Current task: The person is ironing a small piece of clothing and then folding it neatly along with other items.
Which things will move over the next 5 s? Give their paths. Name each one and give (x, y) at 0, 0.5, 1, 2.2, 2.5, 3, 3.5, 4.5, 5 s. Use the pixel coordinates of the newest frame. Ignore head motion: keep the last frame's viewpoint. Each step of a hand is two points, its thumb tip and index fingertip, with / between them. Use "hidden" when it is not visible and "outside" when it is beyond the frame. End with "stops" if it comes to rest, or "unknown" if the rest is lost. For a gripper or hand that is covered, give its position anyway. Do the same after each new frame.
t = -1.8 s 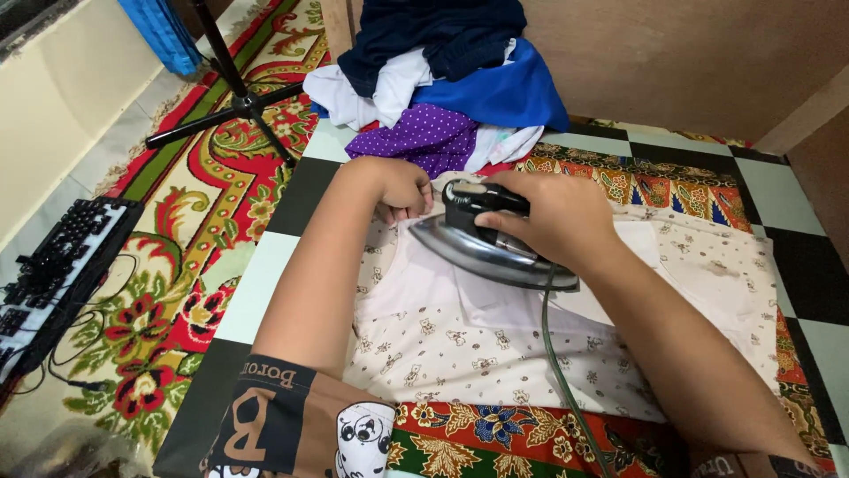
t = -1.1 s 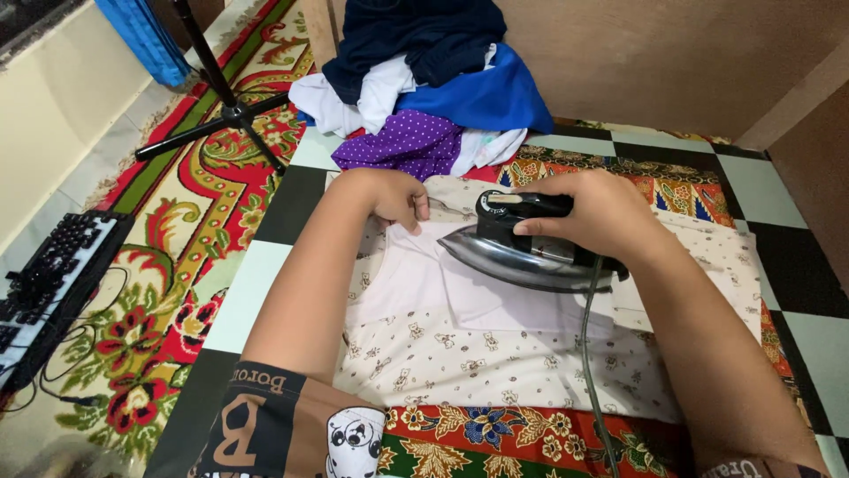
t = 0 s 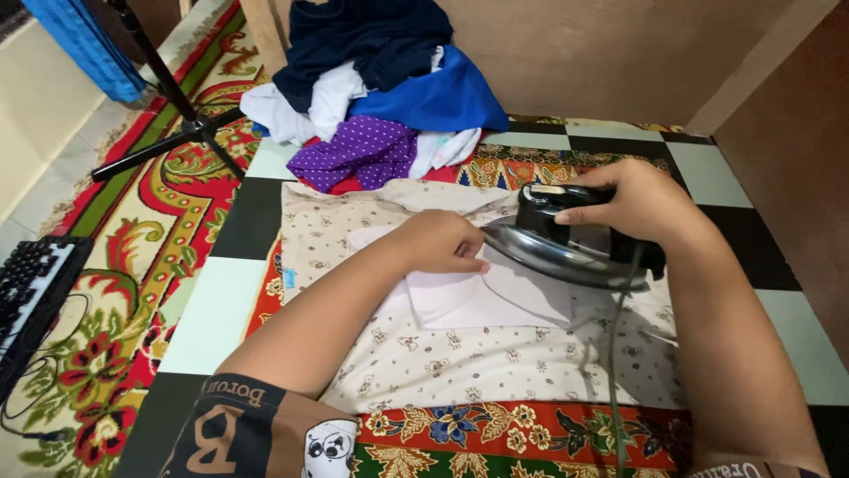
black and silver iron: (573, 242) (581, 254) (607, 257) (737, 270) (798, 292) stops
left hand: (483, 267)/(460, 255) (482, 276)/(453, 264) (496, 277)/(476, 267) (668, 291)/(670, 254) (708, 297)/(707, 260) (599, 268)/(609, 250) (481, 288)/(487, 229) (451, 235)/(440, 194) (467, 260)/(473, 215)
right hand: (564, 226)/(568, 190) (571, 234)/(573, 200) (574, 229)/(572, 196) (737, 217)/(728, 208) (736, 218)/(728, 206) (615, 227)/(604, 204) (514, 256)/(508, 249) (488, 240)/(491, 205) (487, 243)/(491, 210)

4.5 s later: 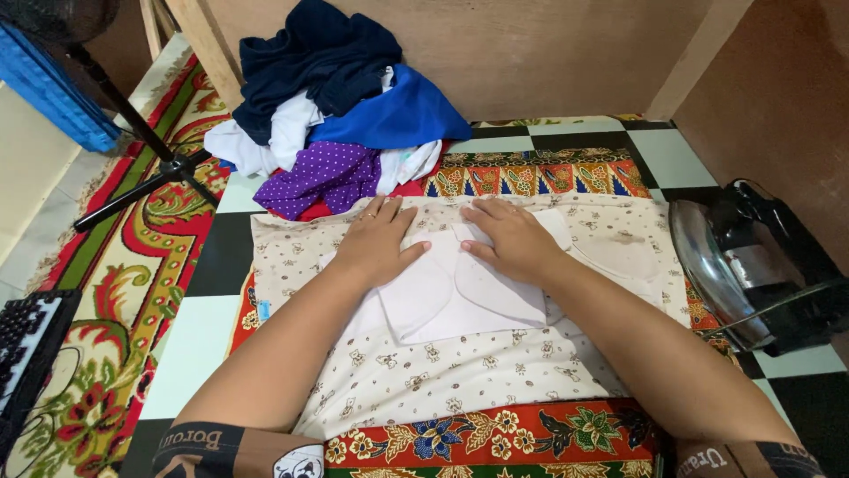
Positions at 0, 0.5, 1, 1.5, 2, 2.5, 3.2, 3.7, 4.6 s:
cream patterned shirt with white sleeves: (458, 312) (458, 312) (458, 312) (443, 284) (441, 289) (438, 292) (421, 314) (407, 312) (405, 300)
left hand: (427, 246)/(413, 206) (444, 270)/(447, 224) (449, 273)/(454, 233) (631, 344)/(639, 324) (662, 375)/(661, 350) (658, 351)/(657, 337) (435, 296)/(440, 294) (449, 225)/(428, 235) (376, 198)/(370, 203)
right hand: (464, 247)/(464, 212) (463, 250)/(464, 217) (520, 227)/(521, 214) (629, 211)/(637, 209) (652, 210)/(646, 205) (613, 203)/(619, 194) (466, 233)/(460, 218) (483, 393)/(479, 341) (415, 362)/(421, 351)

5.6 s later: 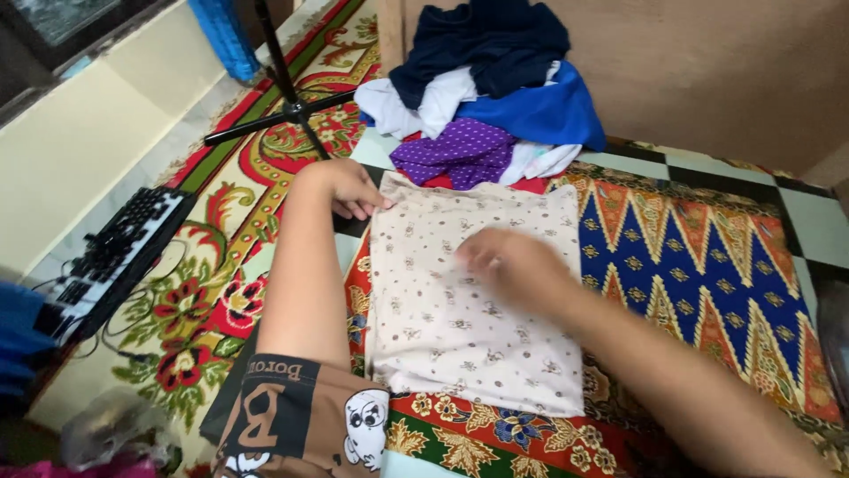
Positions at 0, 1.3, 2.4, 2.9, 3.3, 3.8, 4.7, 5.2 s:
cream patterned shirt with white sleeves: (471, 295) (595, 277) (618, 268) (615, 268) (616, 266) (610, 271) (594, 270) (584, 286)
left hand: (390, 204)/(372, 209) (534, 182)/(528, 168) (529, 201)/(524, 169) (540, 186)/(526, 177) (538, 170)/(521, 165) (533, 179)/(518, 163) (641, 433)/(692, 394) (593, 230)/(599, 222)
right hand: (467, 268)/(460, 260) (706, 223)/(729, 199) (559, 348)/(544, 332) (555, 352)/(543, 341) (553, 341)/(540, 335) (532, 354)/(519, 341) (688, 217)/(690, 197) (690, 212)/(690, 200)

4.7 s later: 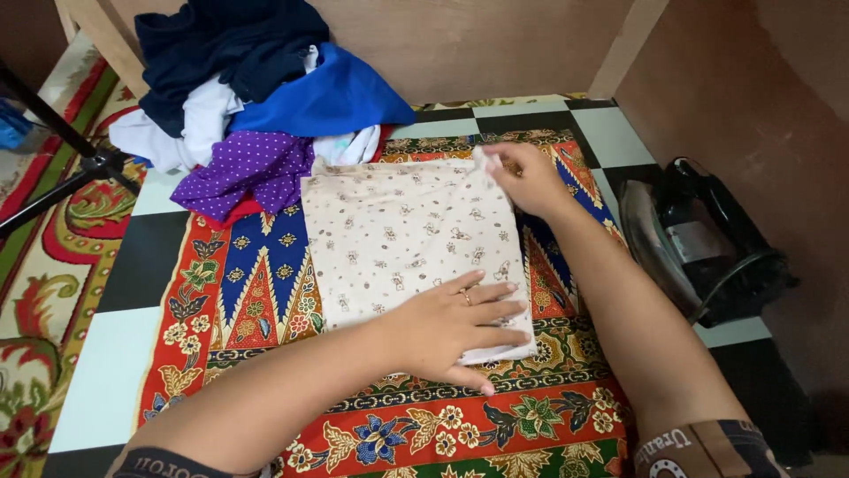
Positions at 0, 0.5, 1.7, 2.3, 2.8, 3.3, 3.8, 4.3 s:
cream patterned shirt with white sleeves: (418, 252) (424, 268) (426, 265) (417, 273) (416, 268) (409, 267) (417, 270) (422, 264)
left hand: (489, 397)/(523, 338) (401, 215)/(406, 204) (338, 166)/(341, 161) (327, 186)/(317, 173) (336, 188)/(314, 164) (318, 171)/(304, 162) (355, 200)/(350, 190) (424, 249)/(418, 196)
right hand: (490, 170)/(487, 150) (488, 166)/(486, 153) (495, 160)/(496, 154) (393, 224)/(390, 213) (360, 229)/(354, 198) (360, 233)/(356, 198) (372, 243)/(366, 207) (444, 226)/(439, 189)

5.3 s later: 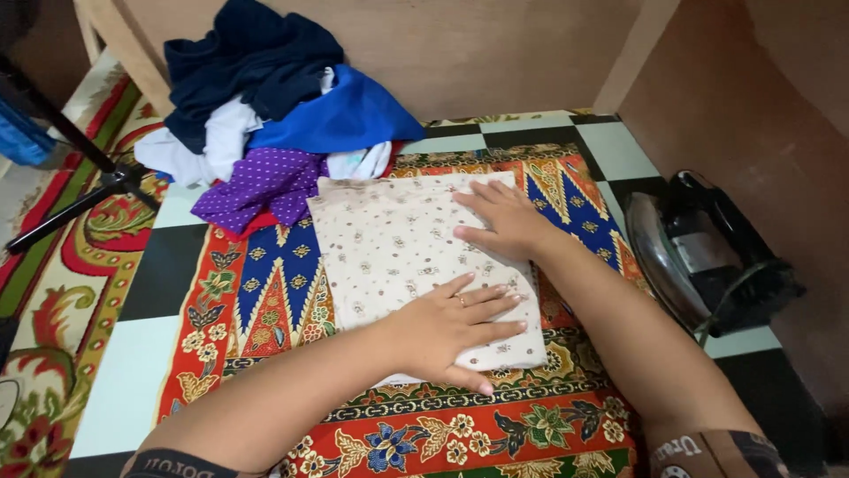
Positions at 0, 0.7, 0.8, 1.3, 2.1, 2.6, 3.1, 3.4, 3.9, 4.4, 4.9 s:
left hand: (488, 395)/(522, 326) (444, 299)/(434, 223) (443, 300)/(434, 224) (526, 378)/(547, 309) (543, 401)/(557, 306) (518, 365)/(533, 301) (403, 251)/(401, 266) (400, 238)/(403, 236) (396, 232)/(395, 225) (377, 206)/(374, 199) (386, 205)/(395, 183)
right hand: (459, 235)/(457, 196) (446, 262)/(447, 202) (458, 252)/(457, 196) (513, 191)/(521, 183) (512, 180)/(524, 178) (453, 235)/(446, 202) (432, 261)/(415, 228) (428, 265)/(417, 226) (426, 271)/(417, 227) (442, 242)/(442, 214) (445, 232)/(447, 203)

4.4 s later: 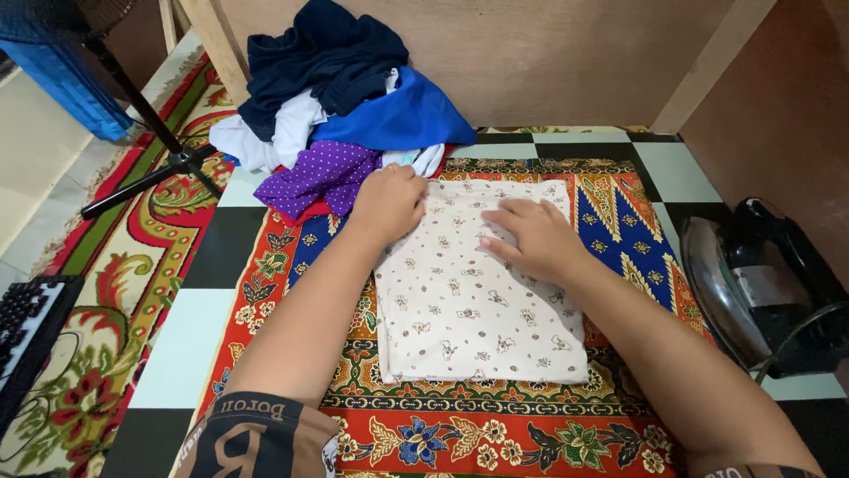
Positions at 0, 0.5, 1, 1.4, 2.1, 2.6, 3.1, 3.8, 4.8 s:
left hand: (420, 203)/(419, 196) (430, 202)/(442, 182) (434, 214)/(443, 212) (442, 209)/(435, 201) (438, 203)/(433, 185) (436, 203)/(450, 194) (431, 204)/(431, 193) (411, 208)/(404, 188) (396, 196)/(399, 185)
right hand: (483, 245)/(484, 217) (487, 235)/(491, 207) (506, 217)/(514, 177) (504, 218)/(509, 201) (506, 216)/(513, 200) (508, 219)/(507, 194) (514, 216)/(516, 199) (535, 198)/(539, 193) (546, 205)/(547, 185)

